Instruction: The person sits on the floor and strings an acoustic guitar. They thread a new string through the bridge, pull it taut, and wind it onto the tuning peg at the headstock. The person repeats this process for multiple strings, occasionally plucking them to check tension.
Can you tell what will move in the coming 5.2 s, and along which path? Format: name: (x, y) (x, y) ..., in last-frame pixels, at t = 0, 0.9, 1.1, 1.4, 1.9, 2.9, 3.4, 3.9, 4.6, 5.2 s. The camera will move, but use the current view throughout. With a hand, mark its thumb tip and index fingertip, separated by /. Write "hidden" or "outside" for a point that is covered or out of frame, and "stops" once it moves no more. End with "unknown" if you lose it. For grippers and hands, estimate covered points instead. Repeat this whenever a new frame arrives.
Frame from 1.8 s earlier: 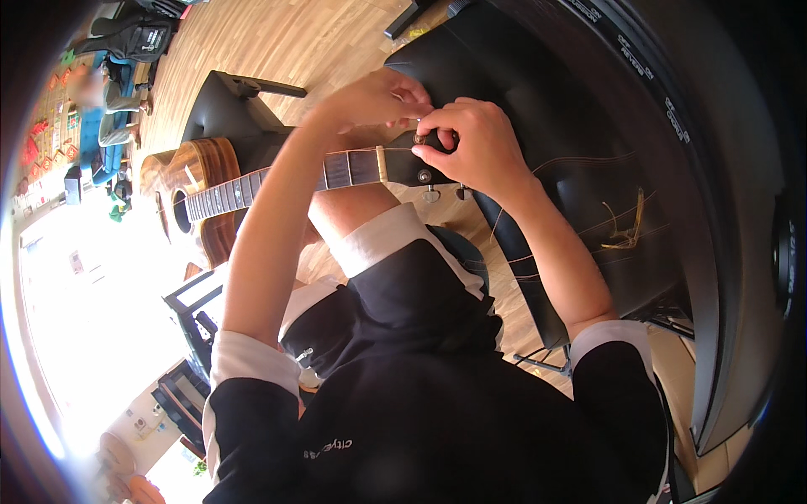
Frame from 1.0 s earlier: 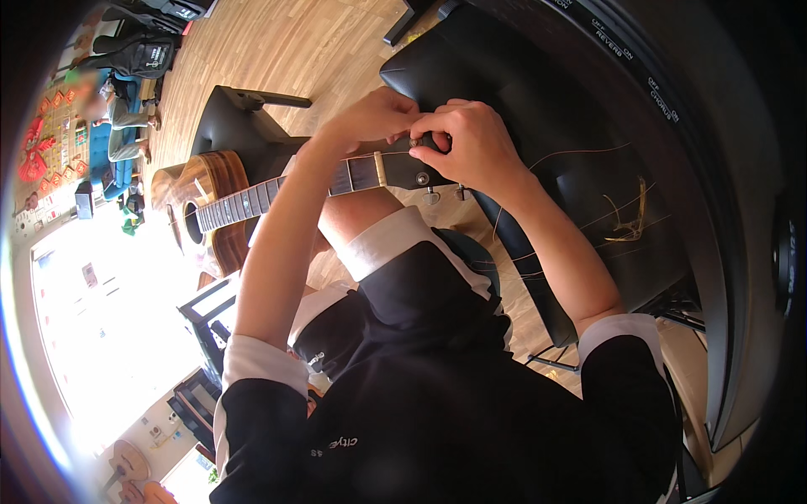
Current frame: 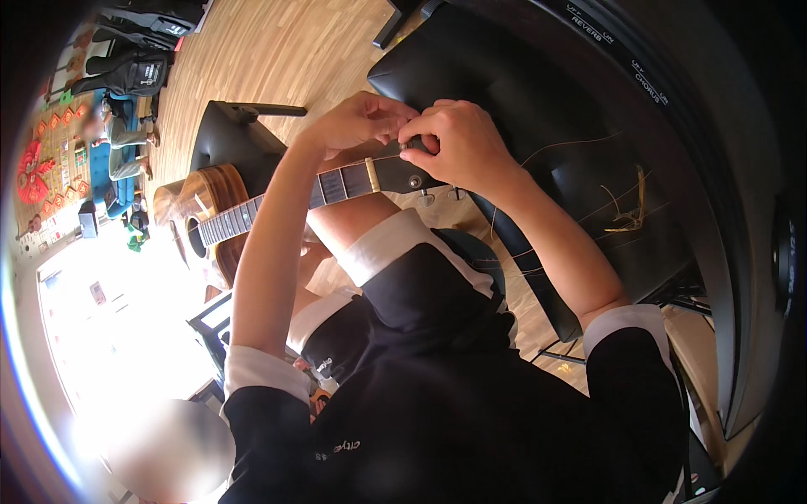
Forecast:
right hand: (409, 151)/(406, 140) (419, 143)/(405, 139) (421, 142)/(405, 138) (421, 142)/(402, 139) (420, 143)/(400, 139) (417, 143)/(399, 139) (416, 144)/(400, 141) (417, 145)/(410, 136) (429, 116)/(426, 120) (424, 117)/(425, 122)

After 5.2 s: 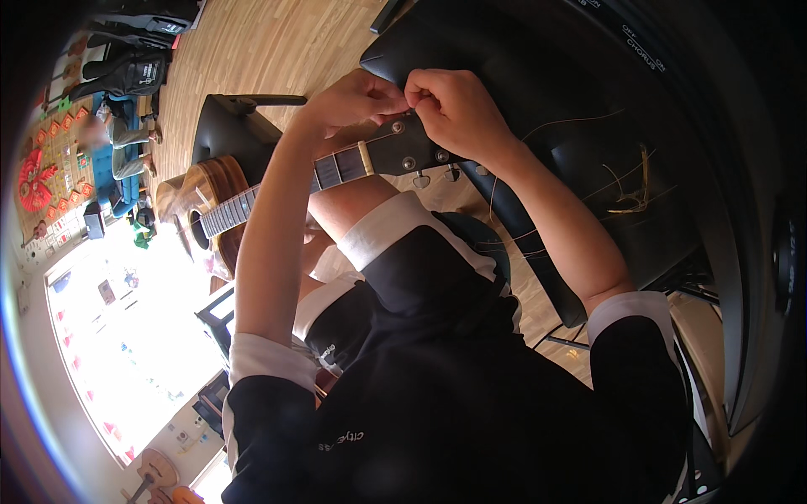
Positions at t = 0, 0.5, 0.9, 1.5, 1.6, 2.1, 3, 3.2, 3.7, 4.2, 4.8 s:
right hand: (419, 98)/(421, 103) (420, 98)/(418, 103) (428, 96)/(424, 99) (427, 96)/(419, 100) (428, 96)/(422, 101) (421, 101)/(413, 108) (419, 104)/(418, 105) (419, 103)/(418, 105) (422, 102)/(417, 103) (422, 98)/(415, 98) (423, 100)/(415, 87)

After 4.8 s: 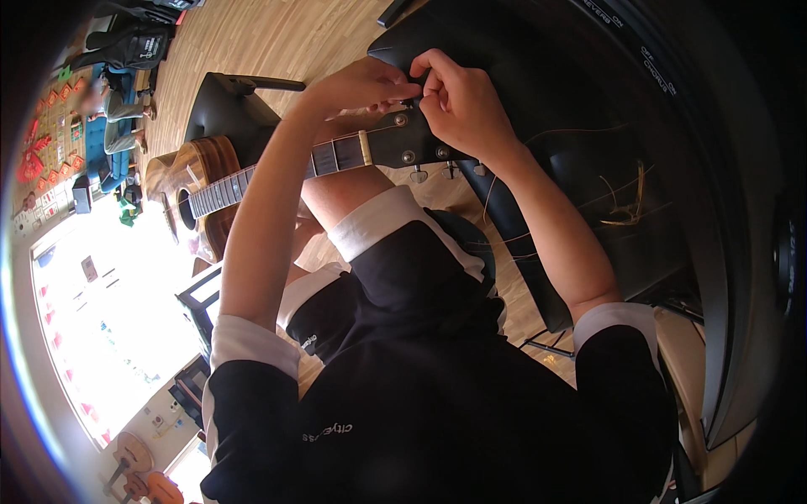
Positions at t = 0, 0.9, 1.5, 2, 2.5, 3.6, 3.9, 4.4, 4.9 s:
left hand: (412, 96)/(407, 102) (411, 101)/(408, 102) (401, 105)/(407, 106) (405, 106)/(408, 106) (412, 102)/(409, 104) (398, 109)/(414, 106) (398, 107)/(410, 110) (411, 104)/(394, 120) (407, 107)/(404, 113)
right hand: (427, 95)/(421, 82) (427, 94)/(415, 80) (408, 123)/(407, 112) (421, 107)/(417, 104) (423, 101)/(420, 95) stops

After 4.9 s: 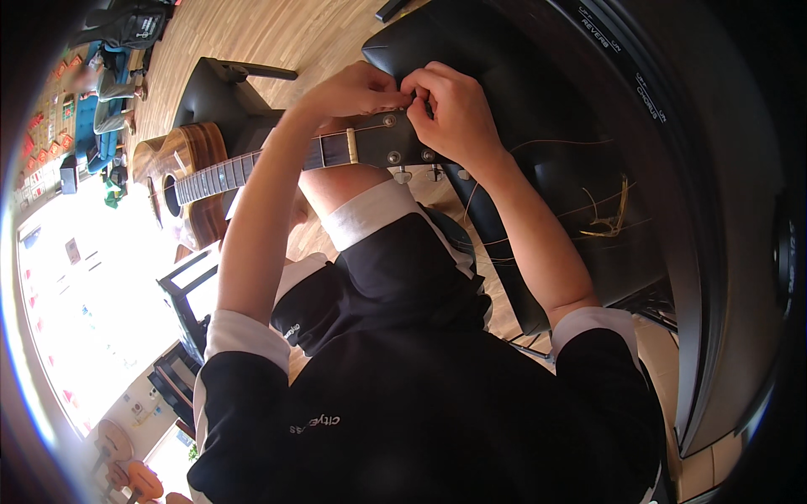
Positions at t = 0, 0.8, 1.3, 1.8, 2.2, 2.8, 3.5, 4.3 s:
left hand: (400, 105)/(396, 110) (397, 103)/(403, 101) (396, 103)/(399, 108) (400, 103)/(397, 104) (412, 101)/(419, 98) (401, 102)/(399, 102) (406, 103)/(408, 99) (395, 95)/(403, 96)

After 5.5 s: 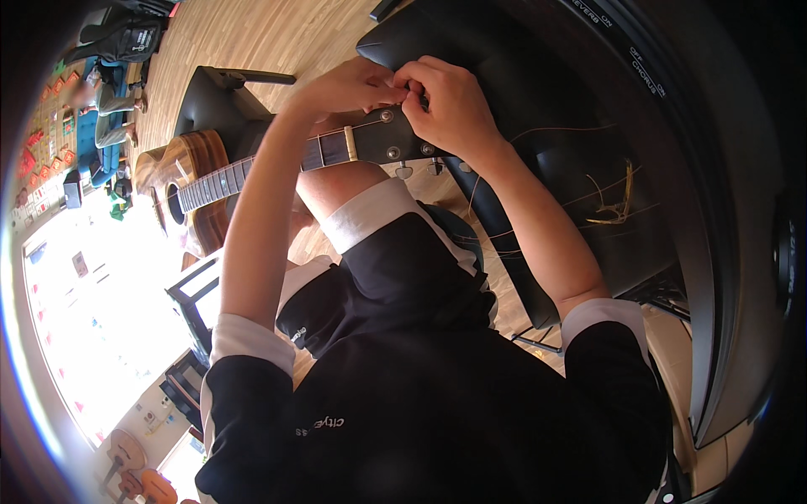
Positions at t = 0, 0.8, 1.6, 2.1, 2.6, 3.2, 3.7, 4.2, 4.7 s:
wooden acoustic guitar: (216, 186) (213, 187) (201, 193) (189, 203) (204, 194) (214, 188) (204, 181) (214, 169) (207, 177)
bronze guitar string: (366, 123) (363, 124) (371, 124) (380, 118) (384, 117) (394, 115) (340, 112) (381, 79) (300, 108)
left hand: (397, 97)/(395, 99) (399, 98)/(392, 102) (420, 96)/(401, 96) (204, 146)/(200, 146) (170, 196)/(162, 190) (175, 195)/(160, 196) (179, 178)/(158, 186) (177, 193)/(158, 200) (183, 199)/(163, 206)
right hand: (410, 92)/(405, 89) (408, 93)/(399, 84) (419, 91)/(407, 82) (416, 98)/(403, 88) (416, 109)/(406, 90) (413, 109)/(410, 91) (348, 126)/(348, 109) (374, 72)/(387, 77) (299, 113)/(300, 99)

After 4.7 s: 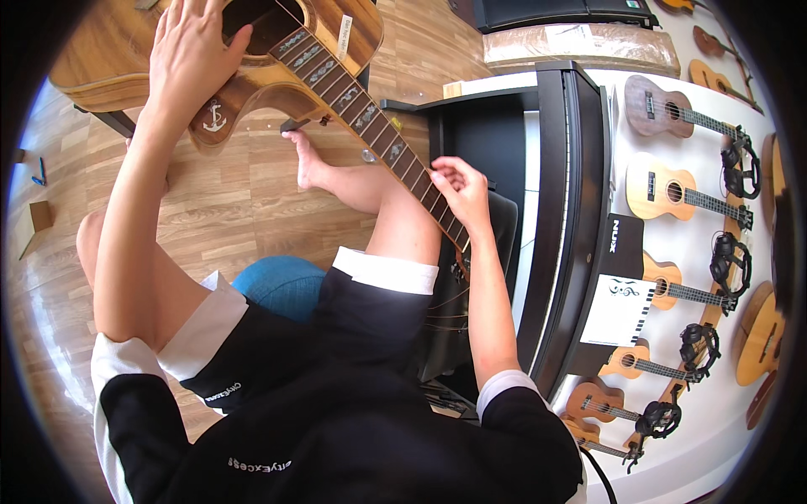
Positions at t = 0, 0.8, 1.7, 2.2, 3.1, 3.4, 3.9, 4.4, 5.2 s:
bronze guitar string: (430, 170) (428, 151) (403, 139) (402, 135) (402, 138) (403, 140) (399, 135) (420, 163) (422, 168)
left hand: (245, 15)/outside (246, 23)/outside (249, 27)/outside (248, 31)/outside (240, 20)/(241, 2) (322, 125)/(324, 117) (384, 134)/(381, 141) (390, 126)/(377, 132) (303, 60)/(303, 37)
right hand: (432, 175)/(435, 166) (433, 143)/(429, 138) (415, 151)/(409, 134) (406, 145)/(409, 138) (404, 145)/(396, 140) (404, 143)/(396, 138) (402, 138)/(400, 141) (425, 174)/(415, 170) (425, 179)/(429, 179)

